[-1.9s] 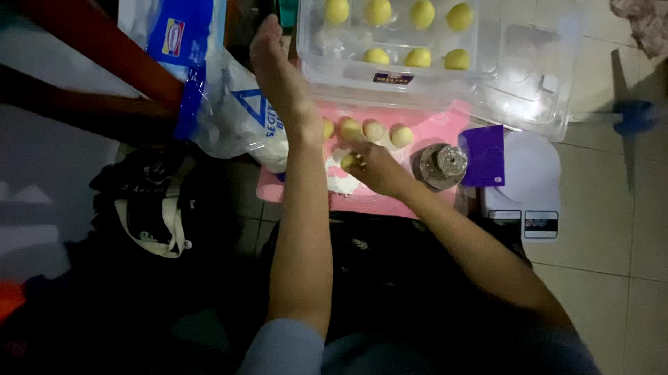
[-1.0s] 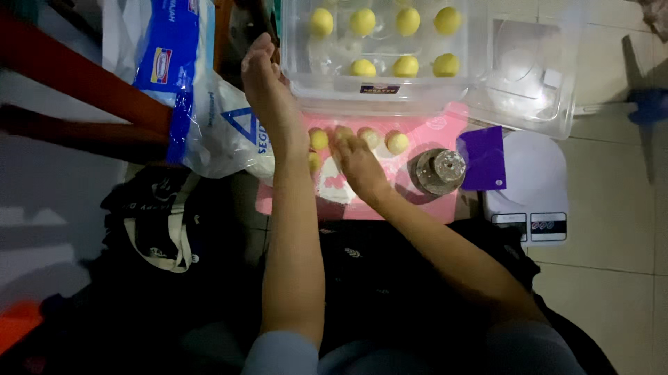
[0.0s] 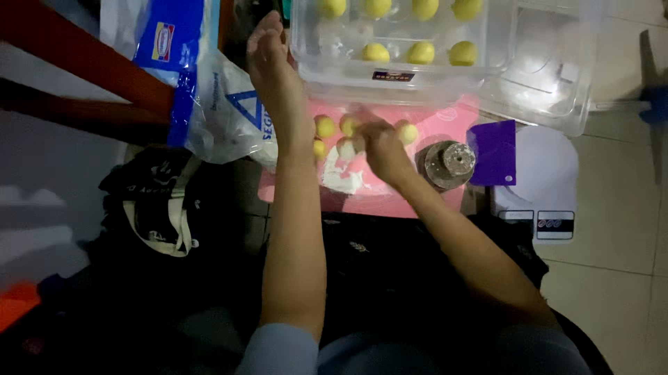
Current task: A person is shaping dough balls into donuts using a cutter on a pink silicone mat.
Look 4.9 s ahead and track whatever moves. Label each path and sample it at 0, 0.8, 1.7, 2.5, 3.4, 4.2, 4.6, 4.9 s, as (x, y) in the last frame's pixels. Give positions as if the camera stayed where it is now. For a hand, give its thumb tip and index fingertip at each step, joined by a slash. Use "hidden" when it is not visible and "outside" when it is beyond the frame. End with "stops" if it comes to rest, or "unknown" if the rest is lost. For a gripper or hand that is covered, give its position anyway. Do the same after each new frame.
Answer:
yellow dough ball: (347, 149) (338, 156) (345, 152) (338, 163) (388, 166) stops
metal donut cutter: (457, 159) (457, 159) (457, 159) (457, 159) (434, 154) (388, 159) (387, 162) (399, 155)
left hand: (270, 41)/(271, 18) (279, 41)/(277, 20) stops
right hand: (375, 137)/(360, 140) (339, 164)/(341, 130) (349, 151)/(350, 138) (344, 172)/(335, 161) (424, 160)/(433, 159) (405, 167)/(384, 153) (405, 169)/(392, 169) (413, 178)/(389, 160)

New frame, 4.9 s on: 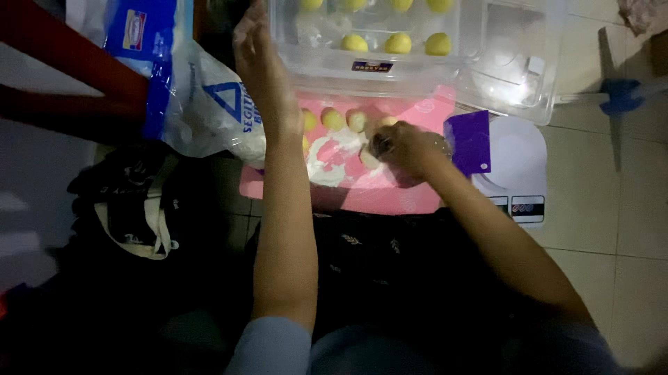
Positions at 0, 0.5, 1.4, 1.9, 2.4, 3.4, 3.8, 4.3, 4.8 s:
metal donut cutter: (381, 145) (366, 154) (382, 140) (378, 151) (375, 152) (372, 148) (388, 144) (474, 166) (474, 166)
left hand: (262, 28)/(258, 7) (262, 33)/(261, 17) (265, 30)/(263, 14) (265, 32)/(263, 12) (267, 33)/(263, 12) (264, 29)/(259, 9) (266, 33)/(263, 13) (269, 32)/(267, 13) (257, 41)/(255, 22)
right hand: (396, 168)/(372, 151) (379, 163)/(364, 156) (391, 158)/(381, 149) (384, 163)/(371, 134) (380, 155)/(366, 140) (376, 155)/(365, 140) (387, 155)/(373, 158) (391, 159)/(408, 175) (364, 161)/(375, 170)

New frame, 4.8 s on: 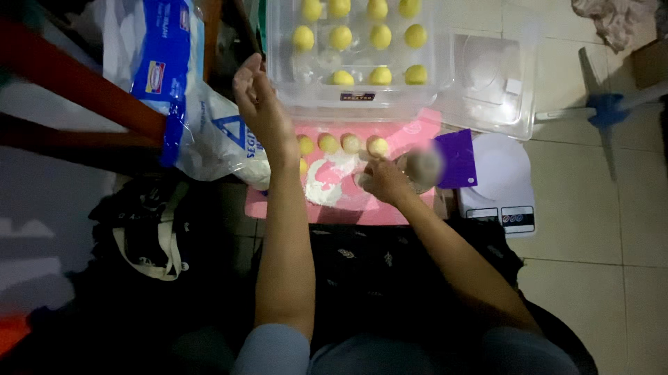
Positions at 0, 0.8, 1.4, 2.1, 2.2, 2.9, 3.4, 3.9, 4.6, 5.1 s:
yellow dough ball: (364, 179) (386, 150) (393, 148) (395, 133) (396, 133) (392, 127) (402, 146) (392, 150) stops
left hand: (258, 74)/(256, 58) (390, 150)/(377, 153) (393, 137)/(384, 131) (402, 147)/(380, 128) (399, 144)/(378, 127) (397, 136)/(383, 131) (391, 118)/(371, 119) (387, 122)/(376, 125) (387, 123)/(375, 132) (388, 120)/(381, 125)
right hand: (360, 177)/(371, 184) (383, 153)/(383, 157) (387, 148)/(387, 153) (406, 134)/(400, 142) (409, 135)/(400, 144) (410, 129)/(397, 130) (441, 120)/(385, 146) (425, 132)/(373, 153) (429, 132)/(382, 151) (422, 141)/(381, 167)

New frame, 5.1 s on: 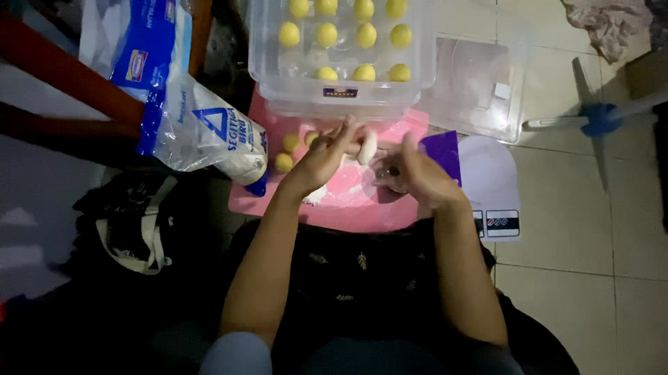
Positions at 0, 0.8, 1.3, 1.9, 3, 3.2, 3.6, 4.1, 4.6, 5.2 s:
yellow dough ball: (367, 147) (388, 141) (310, 42) (300, 76) (285, 65) stops
yellow dough ball: (283, 162) (283, 162) (283, 162) (283, 162) (312, 183) (310, 186) (323, 158) (312, 188) (311, 182) (307, 181)
left hand: (362, 117)/(360, 125) (358, 109)/(372, 125) (211, 82)/(233, 65) (191, 85)/(209, 69) (213, 79)/(230, 61) (216, 75)/(235, 57) (222, 75)/(240, 57) (228, 73)/(244, 59) (226, 76)/(244, 61) (232, 75)/(252, 62)
right hand: (398, 140)/(359, 165) (384, 143)/(385, 143) (302, 41)/(305, 30) (302, 66)/(325, 59) (315, 180)/(306, 172) (317, 184)/(316, 184) (317, 172)/(322, 178) (311, 196)/(312, 181) (322, 183)/(315, 180) (315, 188)/(302, 176)

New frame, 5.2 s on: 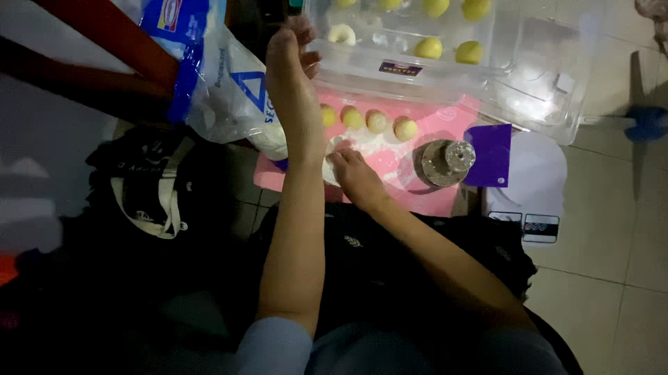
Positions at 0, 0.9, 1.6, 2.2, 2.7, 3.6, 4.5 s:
yellow dough ball: (334, 162) (337, 159) (380, 159) stops
metal donut cutter: (459, 156) (459, 156) (457, 157) (384, 154) (383, 160) (384, 162) (377, 159)
left hand: (286, 45)/(308, 29) (290, 44)/(307, 27) (295, 42)/(312, 27) (300, 42)/(325, 27) (305, 38)/(330, 26) (298, 44)/(325, 33) (302, 42)/(319, 25)
right hand: (342, 171)/(330, 157) (336, 170)/(335, 156) (447, 170)/(462, 140) (386, 164)/(384, 137) (381, 162)/(382, 150) (387, 172)/(385, 143) (377, 165)/(378, 155)

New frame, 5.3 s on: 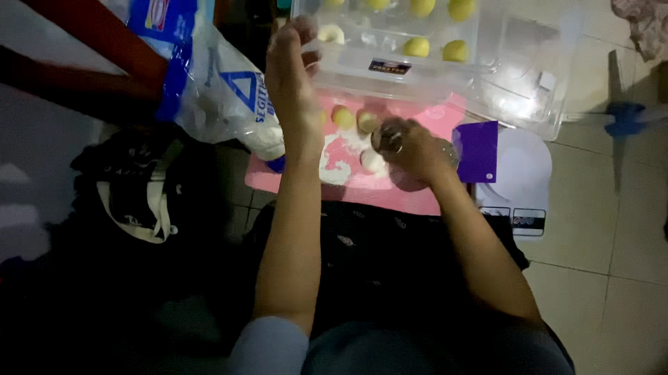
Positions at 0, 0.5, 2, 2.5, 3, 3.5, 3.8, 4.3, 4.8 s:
yellow dough ball: (372, 159) (372, 159) (372, 159) (372, 159) (372, 159) (364, 161) (386, 140) (397, 130) (395, 131)
metal donut cutter: (389, 139) (375, 153) (374, 154) (443, 142) (451, 150) (451, 150) (451, 150) hidden hidden
left hand: (287, 41)/(306, 27) (292, 41)/(315, 29) (292, 39)/(315, 26) (292, 40)/(313, 25) (299, 41)/(317, 27) (300, 41)/(321, 30) (400, 110)/(389, 92) (400, 136)/(391, 123) (397, 135)/(391, 122)
right hand: (379, 151)/(386, 124) (378, 165)/(373, 137) (378, 171)/(371, 147) (437, 154)/(443, 128) (376, 155)/(384, 150) (367, 168)/(371, 159) (388, 146)/(394, 131) (412, 119)/(406, 122) (410, 118)/(406, 123)

